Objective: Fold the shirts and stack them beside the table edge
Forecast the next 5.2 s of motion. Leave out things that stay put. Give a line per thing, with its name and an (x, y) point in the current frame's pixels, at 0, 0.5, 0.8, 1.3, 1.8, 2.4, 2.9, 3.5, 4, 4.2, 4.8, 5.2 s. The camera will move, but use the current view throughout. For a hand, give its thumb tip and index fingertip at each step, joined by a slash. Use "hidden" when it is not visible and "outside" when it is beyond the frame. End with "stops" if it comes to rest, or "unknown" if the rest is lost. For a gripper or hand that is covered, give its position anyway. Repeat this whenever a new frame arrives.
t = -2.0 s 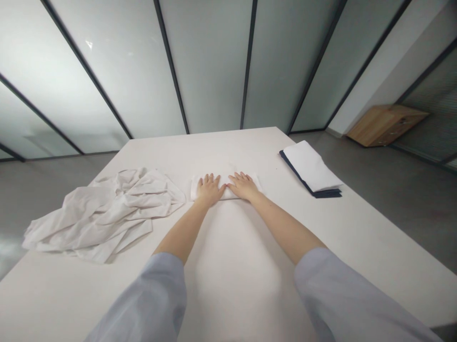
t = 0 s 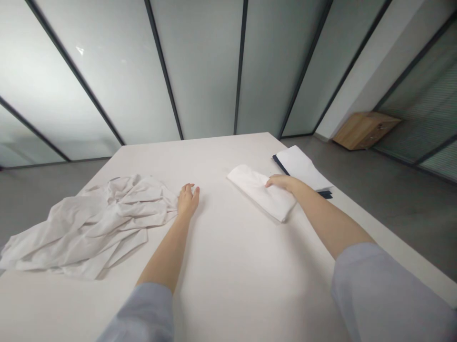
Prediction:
folded white shirt: (261, 192) (287, 174) (306, 159) (304, 169) (309, 168) stops
left hand: (196, 189)/(195, 186) (196, 189)/(196, 188) (195, 189)/(196, 188) (194, 189)/(195, 188) (197, 190)/(195, 188) (207, 198)/(204, 190) stops
right hand: (264, 186)/(263, 185) (290, 167)/(296, 168) (315, 150)/(318, 154) (308, 164)/(315, 167) (291, 160)/(292, 154) (243, 194)/(241, 188) stops

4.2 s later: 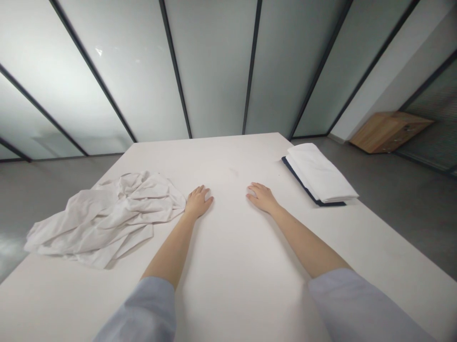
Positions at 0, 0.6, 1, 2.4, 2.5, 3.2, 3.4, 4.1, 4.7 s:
white long-sleeved shirt: (132, 202) (132, 202) (132, 202) (140, 203) (141, 201) (202, 178) (231, 192) (219, 191) (227, 199)
left hand: (211, 198)/(209, 190) (211, 198)/(209, 190) (211, 198)/(208, 190) (161, 204)/(149, 192) (154, 205)/(149, 199) (223, 184)/(224, 184) (229, 203)/(234, 205) (222, 193)/(210, 187) (227, 205)/(223, 196)
right hand: (248, 195)/(246, 188) (248, 195)/(246, 188) (248, 195)/(246, 188) (248, 194)/(247, 188) (248, 194)/(247, 189) (265, 182)/(263, 177) (268, 181)/(267, 176) (237, 207)/(243, 213) (254, 191)/(253, 188)

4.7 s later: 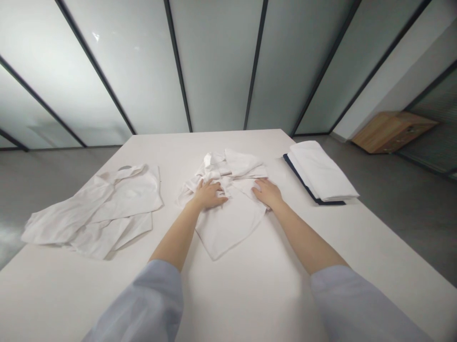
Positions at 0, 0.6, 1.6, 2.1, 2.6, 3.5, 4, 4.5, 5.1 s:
white long-sleeved shirt: (226, 195) (225, 199) (225, 208) (226, 210) (230, 209) (231, 199) (228, 198) (231, 200) (230, 203)
left hand: (226, 201)/(223, 192) (205, 188)/(201, 170) (229, 200)/(231, 190) (170, 169)/(176, 165) (214, 183)/(216, 179) (214, 177)/(208, 173) (216, 182)/(207, 171) (216, 183)/(207, 172) (204, 184)/(197, 178)
right hand: (254, 188)/(253, 185) (252, 193)/(255, 193) (233, 186)/(230, 191) (240, 181)/(238, 183) (313, 146)/(300, 145) (258, 183)/(262, 174) (265, 190)/(264, 184) (288, 194)/(285, 191) (255, 193)/(257, 184)

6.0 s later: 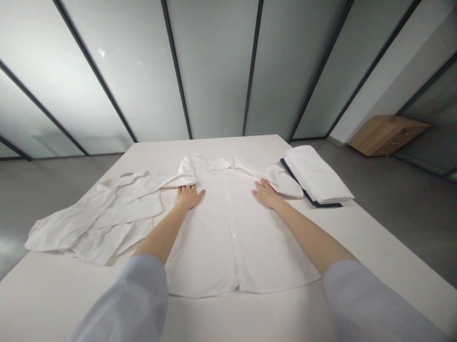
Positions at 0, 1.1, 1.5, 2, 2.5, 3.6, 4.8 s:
left hand: (203, 191)/(193, 185) (208, 161)/(203, 153) (219, 187)/(215, 180) (219, 191)/(215, 182) (216, 187)/(215, 180) (213, 190)/(202, 182) (207, 194)/(203, 187)
right hand: (253, 192)/(255, 183) (259, 160)/(261, 155) (238, 178)/(237, 178) (232, 170)/(231, 159) (239, 192)/(242, 183) (245, 189)/(246, 185) (268, 177)/(265, 172)

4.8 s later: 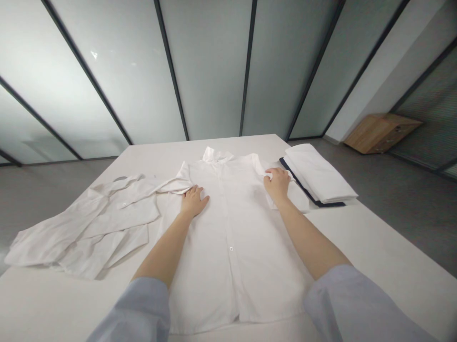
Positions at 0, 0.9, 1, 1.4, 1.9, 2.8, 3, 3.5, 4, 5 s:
left hand: (206, 197)/(202, 189) (207, 197)/(202, 189) (206, 197)/(202, 189) (214, 201)/(213, 192) (233, 196)/(224, 194) (207, 210)/(211, 206) (196, 227)/(208, 209) (180, 244)/(194, 233) (183, 220)/(179, 220) (205, 207)/(202, 195)
right hand: (269, 177)/(266, 173) (277, 164)/(272, 155) (277, 162)/(269, 156) (250, 190)/(250, 184) (263, 176)/(257, 178) (266, 173)/(257, 181) (266, 173)/(257, 181) (264, 174)/(257, 181) (260, 184)/(259, 178) (252, 167)/(255, 167)

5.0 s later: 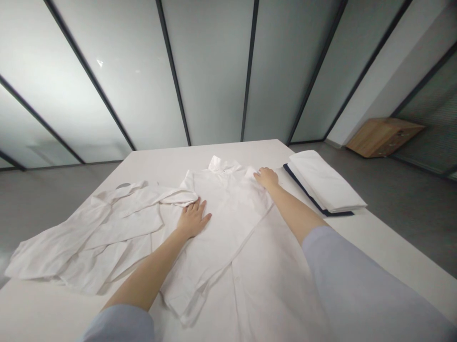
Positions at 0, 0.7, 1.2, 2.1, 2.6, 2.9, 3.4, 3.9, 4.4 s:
left hand: (209, 214)/(205, 202) (207, 211)/(204, 203) (209, 212)/(204, 203) (212, 210)/(204, 197) (227, 228)/(220, 210) (226, 228)/(220, 211) (224, 229)/(219, 212) (212, 216)/(211, 208) (175, 194)/(160, 192)
right hand: (255, 173)/(258, 173) (261, 170)/(263, 172) (247, 177)/(253, 172) (253, 206)/(256, 195) (251, 203)/(254, 192) (253, 204)/(254, 195) stops

